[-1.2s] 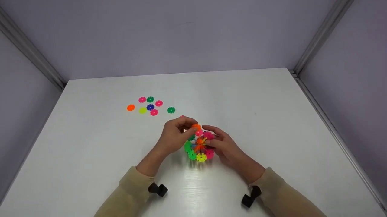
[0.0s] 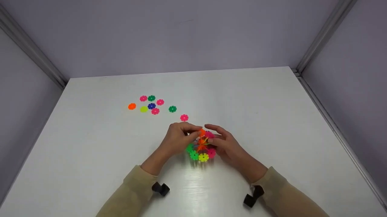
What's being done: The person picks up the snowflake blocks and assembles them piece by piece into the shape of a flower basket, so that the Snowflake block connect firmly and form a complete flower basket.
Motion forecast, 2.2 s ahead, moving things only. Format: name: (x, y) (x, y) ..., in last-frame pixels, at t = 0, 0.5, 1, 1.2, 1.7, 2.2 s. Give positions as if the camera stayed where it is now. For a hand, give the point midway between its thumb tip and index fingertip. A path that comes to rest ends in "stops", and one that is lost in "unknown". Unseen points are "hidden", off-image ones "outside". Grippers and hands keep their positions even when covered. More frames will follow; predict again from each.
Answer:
multicolored snowflake block basket: (202, 146) (203, 143) (206, 133) (204, 133) (210, 131) (226, 122)
light green snowflake block: (194, 156) (194, 152) (196, 140) (194, 139) (199, 134) (216, 123)
light green snowflake block: (190, 148) (190, 144) (194, 131) (192, 130) (198, 125) (216, 116)
dark green snowflake block: hidden hidden (199, 123) (198, 122) (205, 118) (222, 110)
orange snowflake block: (202, 132) (203, 129) (208, 121) (207, 121) (214, 119) (230, 111)
left hand: (202, 130) (201, 125) (198, 132) (198, 131) (204, 127) (220, 117)
right hand: (207, 132) (207, 130) (212, 123) (212, 124) (216, 128) (232, 120)

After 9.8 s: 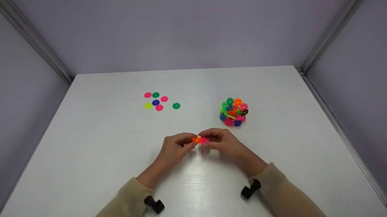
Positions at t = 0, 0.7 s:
left hand: (198, 139) (180, 126)

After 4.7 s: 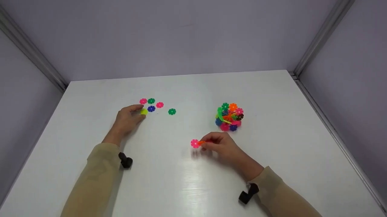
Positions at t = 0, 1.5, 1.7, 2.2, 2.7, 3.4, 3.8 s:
orange snowflake block: (201, 143) (204, 140) (205, 140) (204, 140) (203, 142) (205, 149) (208, 150)
pink snowflake block: hidden (213, 141) (213, 141) (213, 141) (212, 143) (210, 153) (213, 156)
yellow snowflake block: (144, 112) (190, 143) (191, 143) (192, 143) (192, 144) (194, 141) (198, 141)
left hand: (145, 110) (193, 143) (193, 143) (194, 143) (194, 145) (193, 140) (194, 138)

